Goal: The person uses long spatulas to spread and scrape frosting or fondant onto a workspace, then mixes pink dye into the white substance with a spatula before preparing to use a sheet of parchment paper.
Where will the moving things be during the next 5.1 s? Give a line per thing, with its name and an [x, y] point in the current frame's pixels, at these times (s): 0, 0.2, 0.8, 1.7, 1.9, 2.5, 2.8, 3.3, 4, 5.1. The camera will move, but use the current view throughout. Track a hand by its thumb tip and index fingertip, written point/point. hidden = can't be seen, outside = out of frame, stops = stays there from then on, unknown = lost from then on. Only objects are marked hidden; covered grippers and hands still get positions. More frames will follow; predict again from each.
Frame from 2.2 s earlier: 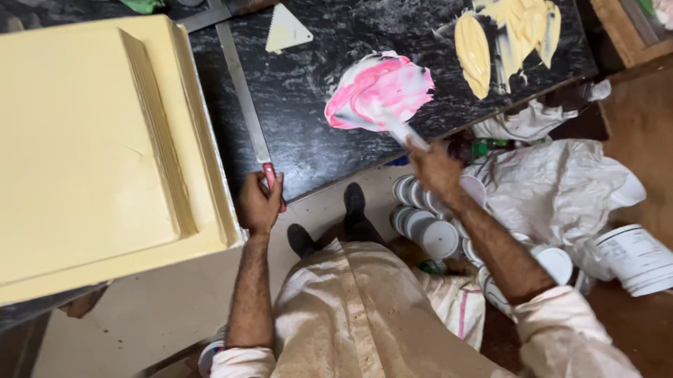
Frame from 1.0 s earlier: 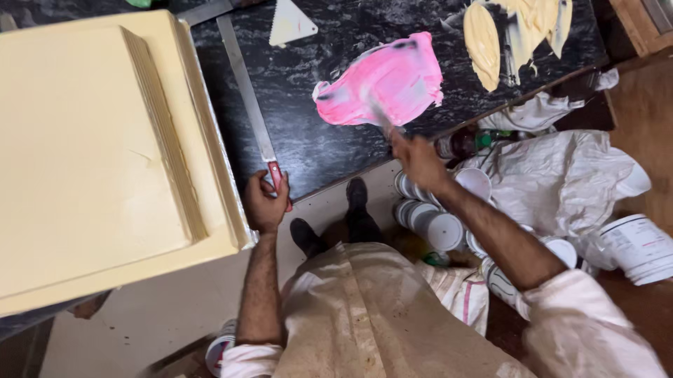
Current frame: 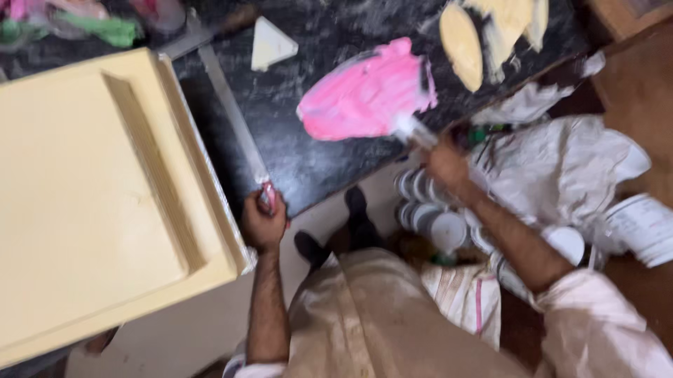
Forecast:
blue-handled icing spatula: [419, 134] [411, 136] [412, 121] [426, 133] [395, 127] [405, 133] [397, 110] [453, 94] [376, 84] [361, 150]
left hand: [280, 189]/[260, 186] [286, 192]/[265, 189] [288, 190]/[269, 184] [286, 190]/[267, 190] [291, 190]/[270, 188] [294, 182]/[273, 178] [289, 183]/[266, 176] [281, 190]/[260, 186] [289, 183]/[267, 177] [307, 163]/[286, 157]
right hand: [428, 148]/[422, 134] [425, 138]/[422, 138] [411, 123]/[413, 116] [445, 138]/[435, 114] [419, 138]/[411, 125] [407, 149]/[412, 139] [403, 127]/[394, 108] [474, 117]/[471, 97] [388, 119]/[385, 96] [382, 165]/[374, 151]

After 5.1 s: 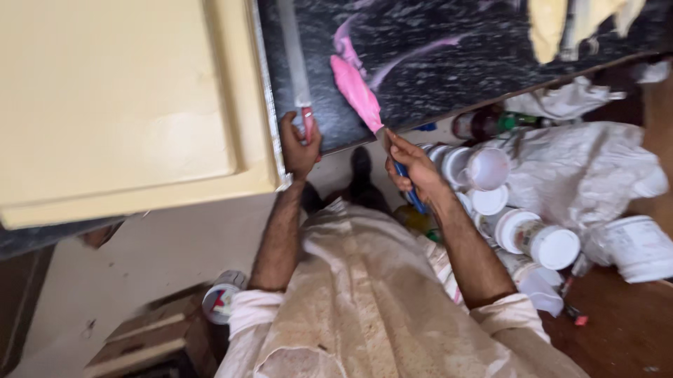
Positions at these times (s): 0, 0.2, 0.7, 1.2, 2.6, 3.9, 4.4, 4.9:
blue-handled icing spatula: [376, 126] [411, 90] [411, 110] [466, 87] [432, 86] [418, 90] [506, 92] [358, 97]
left hand: [318, 127]/[297, 115] [303, 138]/[283, 126] [297, 141]/[275, 129] [301, 148]/[278, 138] [377, 263]/[362, 245] [293, 136]/[284, 150] [286, 135]/[273, 153] [289, 127]/[283, 140]
right hand: [394, 147]/[390, 131] [421, 126]/[422, 103] [430, 139]/[410, 116] [475, 123]/[469, 108] [444, 116]/[438, 103] [419, 114]/[412, 97] [502, 116]/[519, 92] [369, 124]/[368, 102]

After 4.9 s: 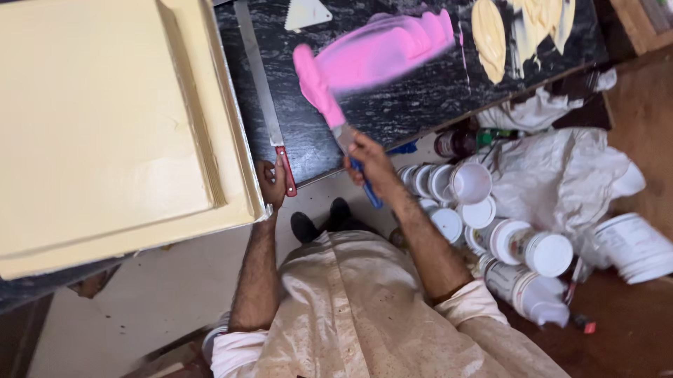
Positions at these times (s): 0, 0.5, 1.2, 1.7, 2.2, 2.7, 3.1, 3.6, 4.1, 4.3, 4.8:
blue-handled icing spatula: [338, 126] [423, 95] [344, 134] [371, 120] [368, 132] [355, 123] [363, 127] [459, 93] [359, 141] [405, 104] [381, 121]
right hand: [351, 149]/[348, 129] [439, 148]/[440, 118] [358, 155]/[364, 131] [378, 173]/[371, 138] [384, 164]/[382, 162] [373, 157]/[368, 136] [376, 154]/[368, 151] [471, 116]/[478, 92] [369, 160]/[371, 142] [410, 132]/[409, 111] [392, 147]/[373, 127]

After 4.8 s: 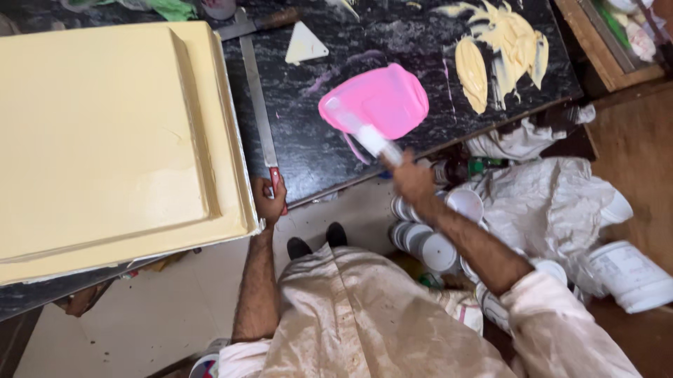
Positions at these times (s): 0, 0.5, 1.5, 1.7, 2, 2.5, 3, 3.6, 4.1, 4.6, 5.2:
blue-handled icing spatula: [381, 146] [401, 139] [334, 162] [408, 126] [401, 159] [368, 148] [368, 130] [378, 139] [371, 157] [490, 92] [496, 93]
left hand: [281, 177]/[271, 187] [282, 178]/[271, 190] [282, 179]/[272, 190] [281, 181]/[272, 191] [283, 179]/[273, 190] [285, 176]/[278, 179] [288, 170]/[278, 176] [285, 170]/[275, 180] [267, 172]/[255, 179] [247, 184]/[245, 206] [251, 179]/[249, 202]
right hand: [392, 171]/[373, 152] [416, 164]/[411, 146] [357, 188]/[357, 184] [410, 149]/[407, 141] [424, 195]/[423, 181] [382, 174]/[388, 150] [382, 164]/[380, 143] [388, 163]/[395, 143] [387, 178]/[380, 160] [493, 120]/[498, 100] [502, 113]/[500, 93]

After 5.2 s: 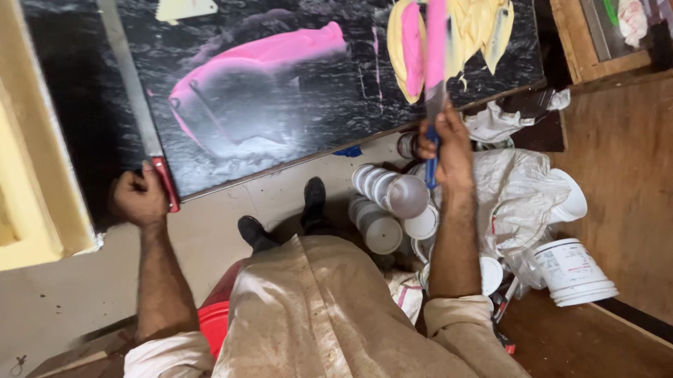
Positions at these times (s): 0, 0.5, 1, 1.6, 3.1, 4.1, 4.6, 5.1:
blue-handled icing spatula: [434, 89] [300, 129] [360, 117] [383, 103] [420, 88] [283, 151] [255, 154] [234, 137]
left hand: [148, 165]/[144, 192] [164, 144]/[161, 170] [153, 149]/[148, 175] [163, 153]/[153, 180] [127, 163]/[127, 191] [159, 162]/[141, 187] [161, 165]/[143, 188] [154, 165]/[134, 186]
right hand: [437, 115]/[440, 90] [303, 182]/[298, 147] [367, 159]/[370, 143] [385, 135]/[390, 120] [413, 128]/[427, 105] [303, 168]/[302, 171] [280, 189]/[283, 168] [266, 168]/[261, 142]

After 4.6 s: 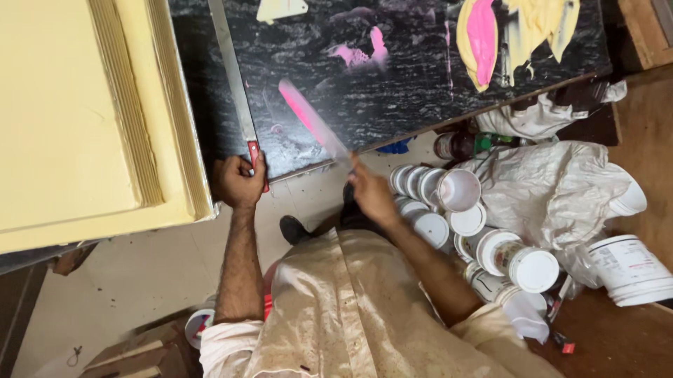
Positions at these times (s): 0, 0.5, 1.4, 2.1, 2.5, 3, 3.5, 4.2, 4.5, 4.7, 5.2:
blue-handled icing spatula: [331, 144] [314, 129] [502, 73] [343, 129] stops
purple cloth: hidden hidden hidden [25, 143] [75, 273] [92, 375] [91, 362] outside hidden hidden hidden
left hand: [259, 152]/[246, 172] [253, 152]/[238, 171] [223, 184]/[216, 192] [81, 179]/[15, 152] [100, 254]/[63, 262] [124, 357]/[134, 334] [118, 351]/[124, 336] outside [215, 312]/[193, 293] [228, 315]/[208, 300] [277, 331]/[265, 313]
right hand: [358, 176]/[360, 157] [348, 156]/[344, 132] [472, 119]/[483, 107] [376, 177]/[372, 155] [223, 274]/[204, 258] [149, 325]/[154, 313] [152, 333]/[156, 320] [284, 265]/[289, 247] [359, 295]/[368, 286] [387, 338]/[393, 338] [489, 370]/outside

